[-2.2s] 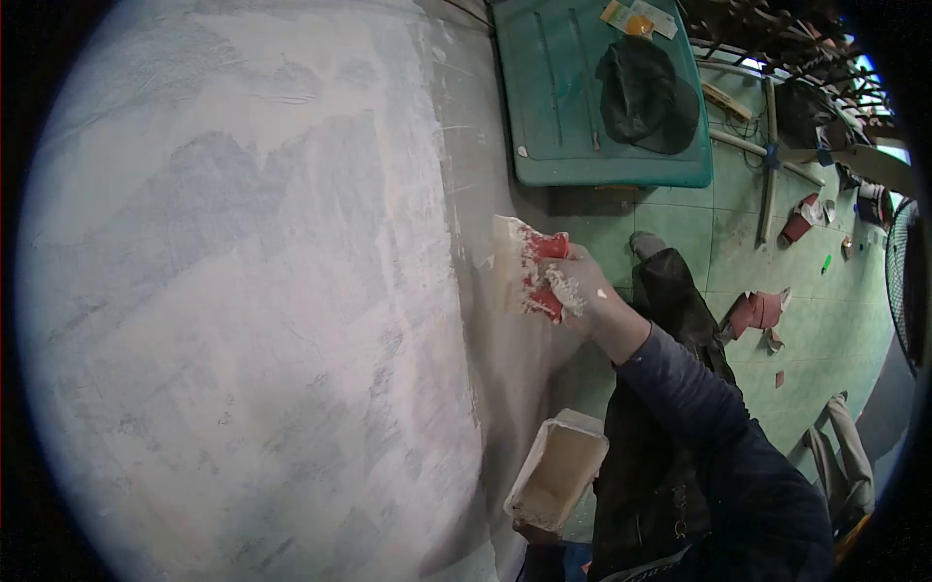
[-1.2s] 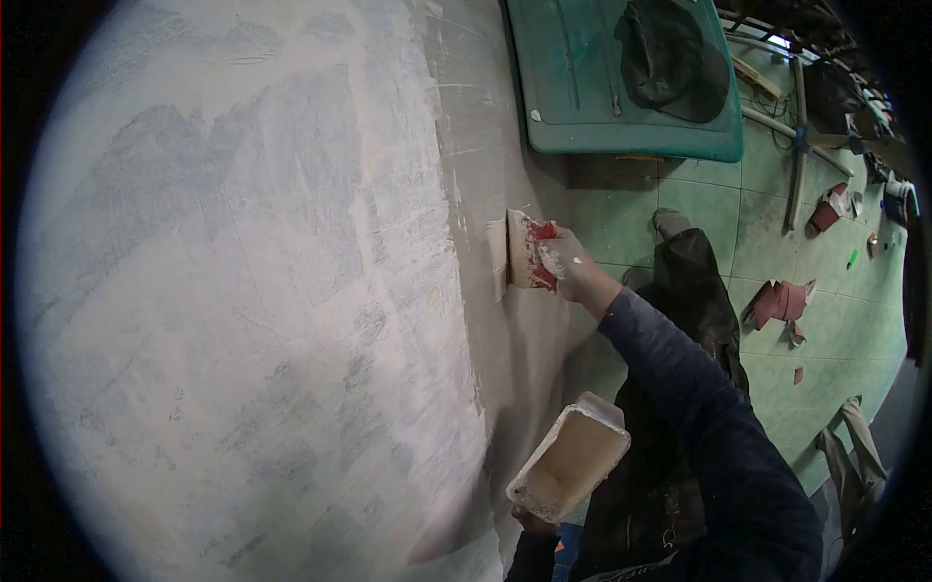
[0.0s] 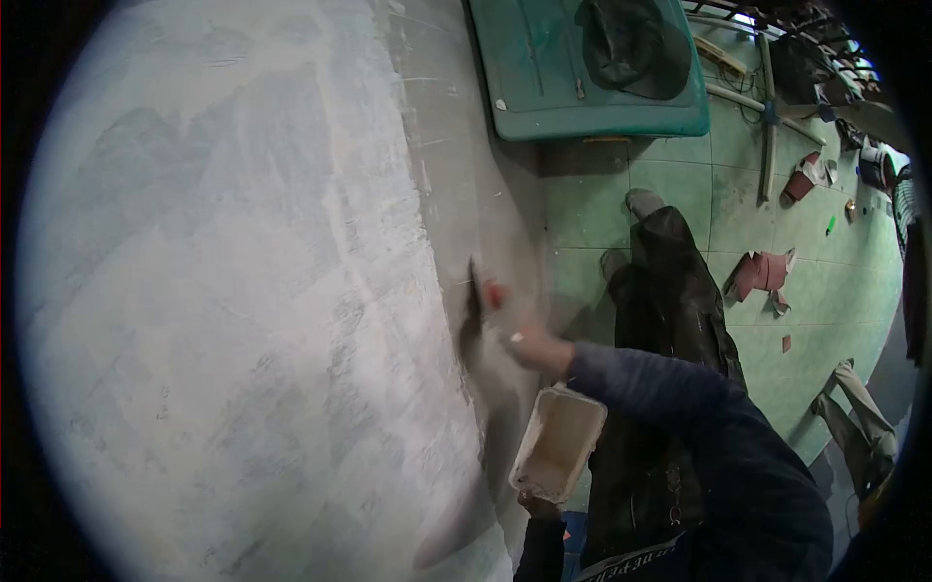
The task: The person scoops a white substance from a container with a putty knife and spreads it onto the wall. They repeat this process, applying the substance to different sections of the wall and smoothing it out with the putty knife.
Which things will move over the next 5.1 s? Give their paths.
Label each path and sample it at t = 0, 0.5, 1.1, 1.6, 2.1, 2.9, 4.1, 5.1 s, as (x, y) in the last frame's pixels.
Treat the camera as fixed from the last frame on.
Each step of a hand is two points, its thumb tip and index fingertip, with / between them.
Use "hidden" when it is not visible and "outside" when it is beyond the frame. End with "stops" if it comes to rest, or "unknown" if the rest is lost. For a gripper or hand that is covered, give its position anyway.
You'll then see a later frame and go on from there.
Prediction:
red putty knife: (489, 295) (503, 289) (477, 364) (480, 351) (504, 331) (538, 403) (485, 446) (520, 404)
rectangular plastic putty container: (559, 444) (558, 440) (553, 450) (560, 468) (562, 460) (553, 474) (559, 477) (565, 477)
left hand: (520, 488)/(534, 453) (526, 481)/(534, 456) (526, 481)/(536, 457) (537, 492)/(545, 467) (566, 495)/(547, 472) (533, 508)/(541, 485) (539, 506)/(544, 485) (554, 498)/(546, 491)
right hand: (497, 300)/(485, 290) (501, 286)/(494, 282) (486, 376)/(469, 369) (485, 366)/(479, 363) (508, 337)/(502, 339) (540, 407)/(533, 401) (496, 448)/(486, 441) (524, 403)/(521, 400)

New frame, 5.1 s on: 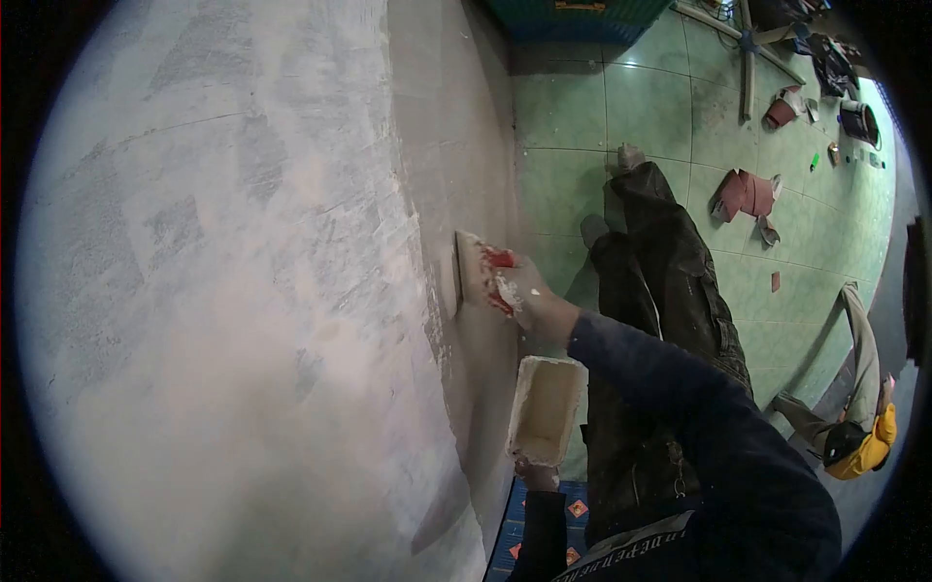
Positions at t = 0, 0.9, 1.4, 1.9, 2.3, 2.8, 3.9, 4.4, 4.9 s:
red putty knife: (485, 272) (458, 254) (470, 239) (443, 331) (482, 318) (478, 314) (483, 322) (455, 383) (487, 371)
rectangular plastic putty container: (546, 412) (540, 413) (535, 408) (539, 425) (544, 433) (546, 431) (543, 442) (546, 445) (542, 455)
left hand: (533, 440)/(521, 433) (526, 452)/(525, 431) (549, 440)/(517, 430) (523, 445)/(525, 423) (555, 446)/(536, 432) (533, 461)/(532, 446) (535, 473)/(526, 457) (528, 472)/(533, 454) (543, 479)/(531, 461)
right hand: (491, 271)/(486, 265) (453, 257)/(443, 258) (468, 231)/(463, 228) (462, 329)/(430, 294) (485, 329)/(473, 310) (481, 310)/(473, 308) (486, 332)/(477, 333) (468, 385)/(444, 371) (486, 380)/(477, 370)

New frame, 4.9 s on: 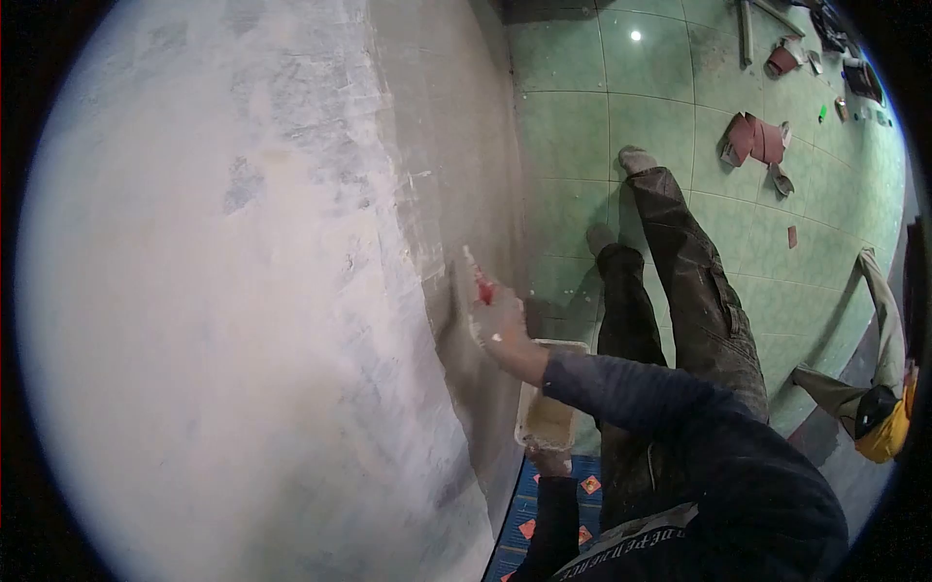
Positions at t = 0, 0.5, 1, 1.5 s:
red putty knife: (479, 291) (469, 280) (460, 334) (477, 341)
right hand: (478, 300)/(468, 290) (473, 280)/(467, 275) (460, 348)/(447, 336) (475, 349)/(463, 343)

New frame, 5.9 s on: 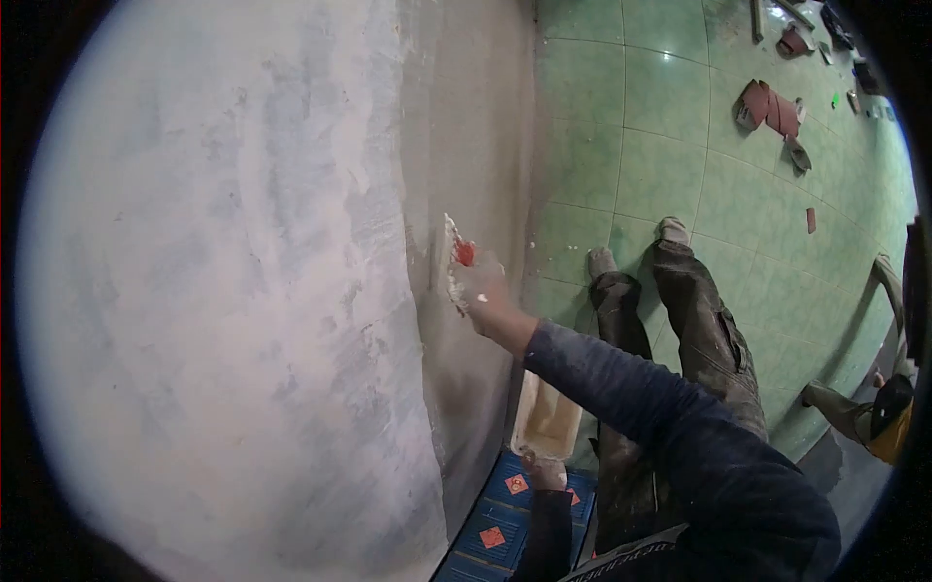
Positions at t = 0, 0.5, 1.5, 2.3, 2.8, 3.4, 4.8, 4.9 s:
red putty knife: (459, 260) (461, 253) hidden outside outside outside (595, 528) (594, 539)
rectangular plastic putty container: (548, 413) (547, 440) outside outside outside outside outside outside
right hand: (451, 268)/(444, 271) (467, 240)/(462, 240) unknown

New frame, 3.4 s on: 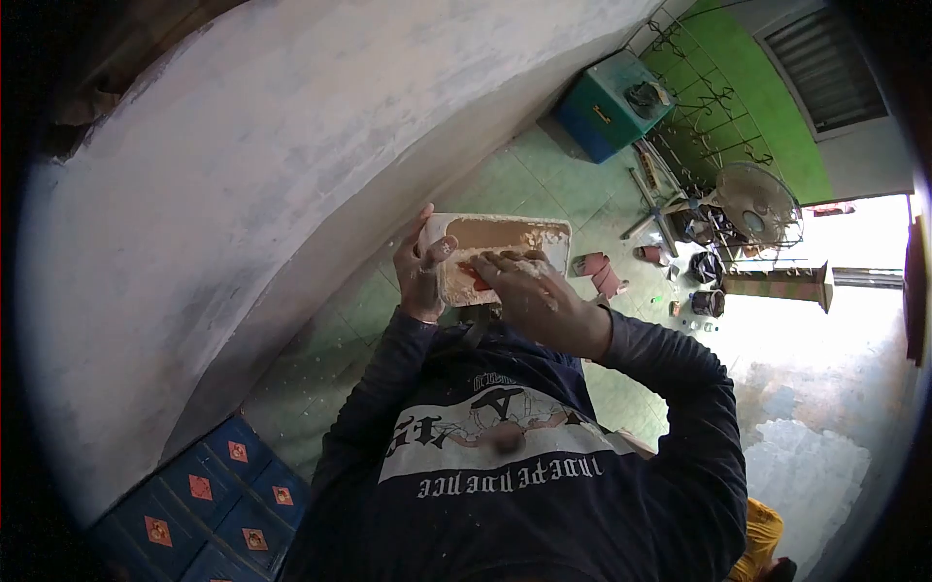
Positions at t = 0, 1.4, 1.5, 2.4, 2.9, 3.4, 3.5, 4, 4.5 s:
red putty knife: (475, 274) (476, 269) (476, 272) (472, 281) (479, 302) (486, 283) (485, 280) (485, 277) (591, 186)
rectangular plastic putty container: (498, 256) (485, 270) (486, 273) (483, 270) (469, 267) (464, 273) (464, 273) (461, 266) (445, 251)
left hand: (449, 236)/(432, 204) (437, 244)/(419, 215) (442, 247)/(423, 216) (433, 249)/(422, 219) (420, 257)/(403, 217) (419, 251)/(401, 221) (417, 250)/(403, 225) (411, 244)/(397, 230) (397, 257)/(407, 244)
right hand: (498, 293)/(479, 255) (495, 273)/(469, 258) (493, 272)/(466, 256) (504, 295)/(486, 274) (529, 310)/(501, 299) (512, 267)/(486, 268) (495, 272)/(490, 271) (512, 265)/(494, 262) (635, 211)/(607, 188)

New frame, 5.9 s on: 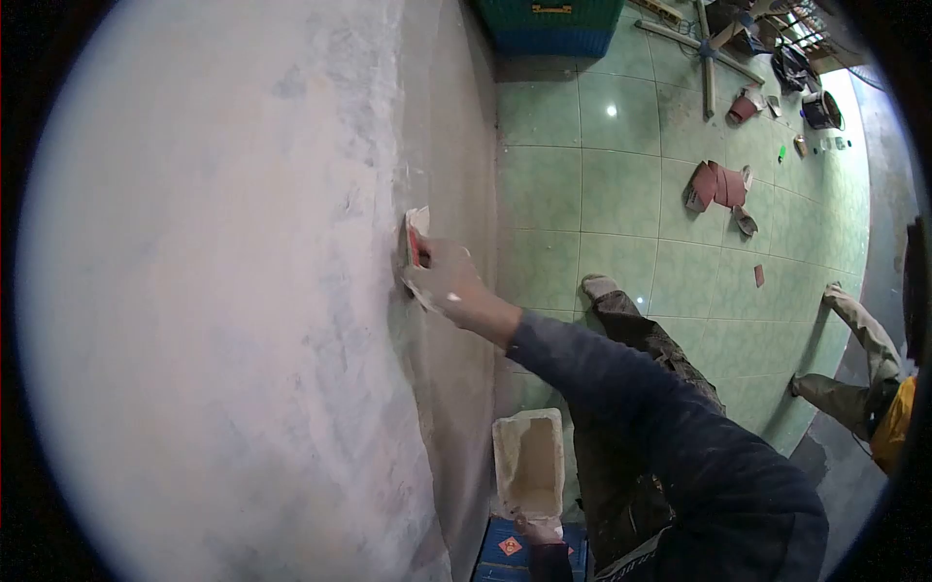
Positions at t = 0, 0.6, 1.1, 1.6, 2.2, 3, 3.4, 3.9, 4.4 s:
red putty knife: (417, 250) (447, 236) (429, 257) (483, 284) (457, 283) (415, 308) (479, 360) (459, 338) (441, 351)
right hand: (421, 257)/(418, 259) (455, 244)/(454, 243) (438, 258)/(431, 257) (494, 286)/(487, 276) (464, 288)/(464, 284) (428, 321)/(425, 318) (486, 361)/(479, 354) (460, 337)/(459, 333) (446, 354)/(442, 348)

